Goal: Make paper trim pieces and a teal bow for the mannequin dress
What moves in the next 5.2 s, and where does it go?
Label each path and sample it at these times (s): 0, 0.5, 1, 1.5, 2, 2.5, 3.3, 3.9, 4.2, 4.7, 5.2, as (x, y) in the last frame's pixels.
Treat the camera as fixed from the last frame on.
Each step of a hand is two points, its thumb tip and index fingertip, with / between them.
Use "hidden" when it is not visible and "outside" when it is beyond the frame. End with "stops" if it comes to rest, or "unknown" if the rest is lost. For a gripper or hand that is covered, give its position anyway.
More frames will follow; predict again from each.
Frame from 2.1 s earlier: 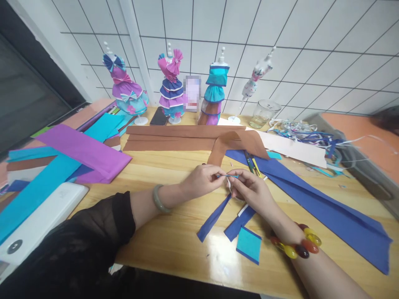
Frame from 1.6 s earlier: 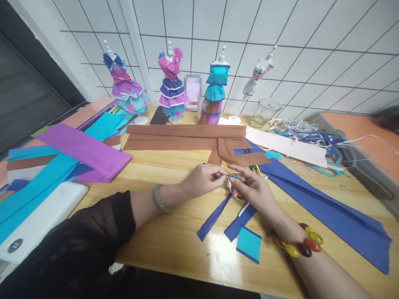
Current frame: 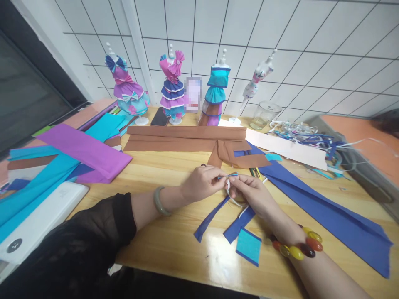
right hand: (229, 177)/(230, 192) (230, 179)/(230, 189) (230, 180)/(232, 192) (232, 177)/(232, 188) (230, 181)/(230, 192) (229, 181)/(230, 190) (229, 183)/(228, 190) (227, 186)/(226, 189) (227, 186)/(226, 190) (228, 187)/(223, 187) (228, 182)/(228, 189)

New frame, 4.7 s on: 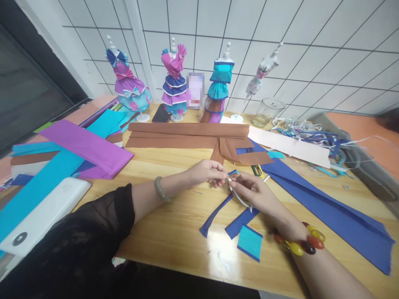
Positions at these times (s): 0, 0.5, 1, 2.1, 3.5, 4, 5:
left hand: (231, 177)/(227, 179) (232, 177)/(228, 176) (231, 176)/(227, 176) (227, 179)/(230, 178) (230, 172)/(232, 169) (226, 175)/(231, 173) (228, 177)/(232, 174)
right hand: (230, 184)/(225, 183) (230, 179)/(230, 185) (230, 178)/(230, 185) (232, 177)/(232, 185) (233, 174)/(234, 184) (231, 178)/(231, 186) (231, 179)/(233, 185)

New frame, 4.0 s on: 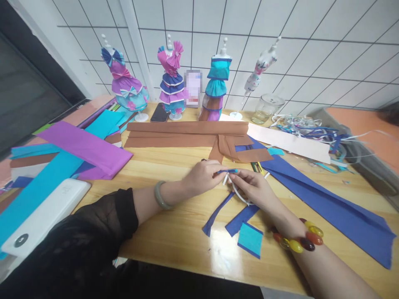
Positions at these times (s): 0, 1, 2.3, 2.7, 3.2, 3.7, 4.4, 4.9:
small teal and navy paper bow: (231, 171) (233, 171) (232, 167) (228, 160) (224, 156) (224, 156) (229, 163) (229, 162)
narrow navy paper strip: (216, 213) (215, 214) (216, 211) (216, 213) (219, 210) (219, 210) (232, 215) (230, 218)
thin roll of double-sided tape: (243, 190) (243, 190) (244, 189) (238, 187) (236, 182) stops
small thread snips: (255, 167) (255, 167) (255, 167) (255, 167) (257, 166) (271, 179) (245, 179) (254, 175)
left hand: (225, 173)/(230, 171) (227, 175)/(231, 172) (223, 173)/(227, 170) (224, 166)/(226, 163) (224, 161)/(223, 163) (226, 160)/(223, 161) (232, 169)/(229, 166) (230, 169)/(228, 165)
right hand: (230, 176)/(231, 184) (231, 176)/(232, 183) (230, 175)/(228, 178) (231, 174)/(227, 171) (261, 166)/(259, 163) (277, 182)/(268, 177) (253, 180)/(248, 191) (243, 179)/(241, 172)

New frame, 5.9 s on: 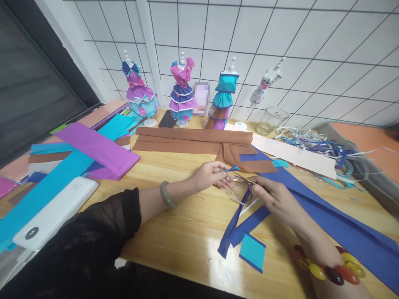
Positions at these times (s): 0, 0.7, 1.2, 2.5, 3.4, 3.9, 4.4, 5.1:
small teal and navy paper bow: (233, 169) (237, 181) (238, 181) (225, 162) (230, 164) (241, 182) (241, 183) (235, 181)
narrow navy paper strip: (232, 224) (241, 230) (241, 231) (231, 229) (239, 231) stops
left hand: (233, 174)/(230, 172) (237, 183)/(236, 181) (235, 183)/(237, 183) (224, 166)/(225, 165) (226, 169)/(228, 168) (236, 184)/(241, 187) (237, 186)/(240, 186) (235, 177)/(238, 186)
right hand: (248, 188)/(243, 186) (247, 189)/(253, 201) (247, 188)/(260, 202) (240, 184)/(241, 185) (247, 185)/(253, 179) (239, 188)/(239, 172) (241, 191)/(235, 174) (245, 185)/(241, 183)

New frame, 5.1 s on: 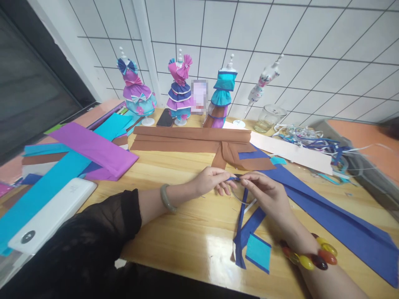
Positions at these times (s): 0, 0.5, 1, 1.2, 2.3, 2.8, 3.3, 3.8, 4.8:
left hand: (235, 175)/(237, 184) (234, 178)/(238, 177) (237, 189)/(238, 179) (239, 188)/(238, 181) (235, 179)/(232, 179) (237, 183)/(235, 179) (238, 185)/(237, 187) stops
right hand: (244, 183)/(241, 181) (246, 183)/(241, 182) (244, 181)/(242, 172) (242, 181)/(241, 172) (242, 182)/(240, 171) (242, 182)/(242, 170) (242, 183)/(242, 169) (240, 182)/(238, 168) (240, 182)/(238, 169)

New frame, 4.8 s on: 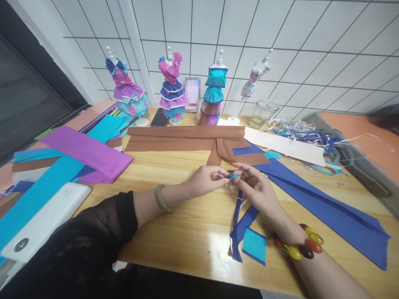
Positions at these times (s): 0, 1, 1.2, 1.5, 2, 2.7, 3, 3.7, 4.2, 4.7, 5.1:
left hand: (232, 183)/(232, 179) (230, 173)/(231, 168) (231, 179)/(230, 173) (228, 178)/(228, 177) (229, 176)/(228, 176) (230, 176)/(227, 177) (230, 176)/(227, 175) (229, 176)/(227, 174) (230, 179)/(228, 177) (230, 172)/(227, 168) (231, 177)/(229, 171)
right hand: (234, 178)/(232, 165) (235, 176)/(234, 163) (233, 176)/(234, 164) (231, 179)/(231, 166) (233, 177)/(232, 165) (235, 175)/(234, 164) (234, 175)/(233, 164) (233, 178)/(231, 168) (231, 179)/(228, 175) (236, 172)/(234, 175) (238, 171)/(236, 173)

